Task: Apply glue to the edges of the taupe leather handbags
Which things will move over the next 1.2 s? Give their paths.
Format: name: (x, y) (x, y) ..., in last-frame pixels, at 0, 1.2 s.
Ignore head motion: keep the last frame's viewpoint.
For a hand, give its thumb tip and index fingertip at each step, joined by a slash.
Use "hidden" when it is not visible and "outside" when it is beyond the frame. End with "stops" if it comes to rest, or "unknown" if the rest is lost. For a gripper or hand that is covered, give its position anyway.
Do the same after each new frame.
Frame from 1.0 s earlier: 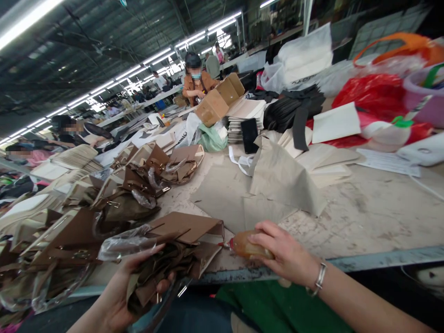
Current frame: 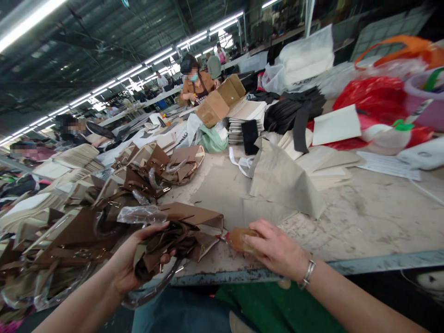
amber glue bottle with red nozzle: (243, 240) (243, 231)
right hand: (255, 245)/(249, 246) (250, 233)/(247, 226)

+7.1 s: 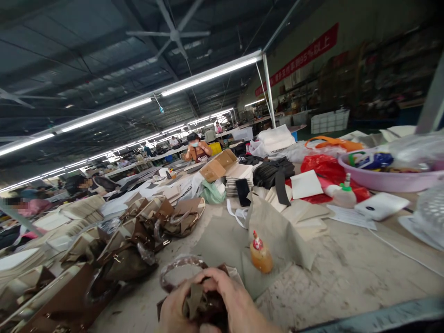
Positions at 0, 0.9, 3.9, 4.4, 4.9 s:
amber glue bottle with red nozzle: (261, 255) (261, 255) (246, 277) (244, 273) (246, 277)
taupe leather handbag: (201, 298) (193, 302) (182, 309) (187, 307) (187, 307)
left hand: (203, 303)/(209, 277) (190, 281)/(187, 283) (189, 256)/(191, 255) (194, 256)/(196, 253) unknown
right hand: outside/(197, 276) (236, 284)/(228, 257) (260, 280)/(243, 270) (252, 277)/(240, 272) (251, 281)/(243, 280)

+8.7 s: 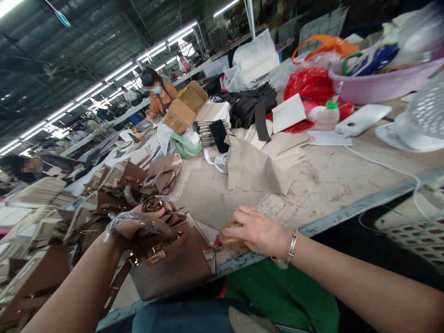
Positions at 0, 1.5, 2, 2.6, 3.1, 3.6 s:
amber glue bottle with red nozzle: (231, 238) (230, 244) (232, 246) (233, 247) (228, 244) (231, 249)
taupe leather handbag: (169, 254) (170, 271) (170, 270) (171, 270) (174, 267) (174, 267)
left hand: (168, 209)/(168, 208) (157, 265)/(157, 257) (156, 266)/(157, 258) (157, 266)/(156, 257) (158, 263)/(157, 256) (158, 262)/(158, 254)
right hand: (239, 235)/(228, 236) (243, 240)/(226, 238) (245, 242)/(228, 240) (246, 244)/(228, 242) (235, 248)/(224, 244) (245, 247)/(228, 247)

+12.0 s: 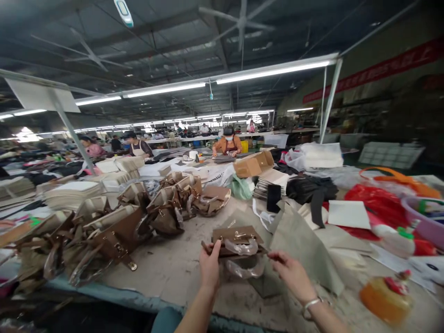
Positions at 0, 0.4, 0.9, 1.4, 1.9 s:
taupe leather handbag: (237, 247) (242, 248) (242, 248) (243, 247) (251, 251)
left hand: (222, 241)/(218, 248) (232, 248)/(227, 246) (237, 251)/(237, 253) (242, 256)/(240, 255) (237, 256)/(236, 255)
right hand: (271, 256)/(268, 256) (267, 263)/(269, 270) (260, 260)/(260, 260) (256, 264)/(263, 260) (246, 279)/(254, 284)

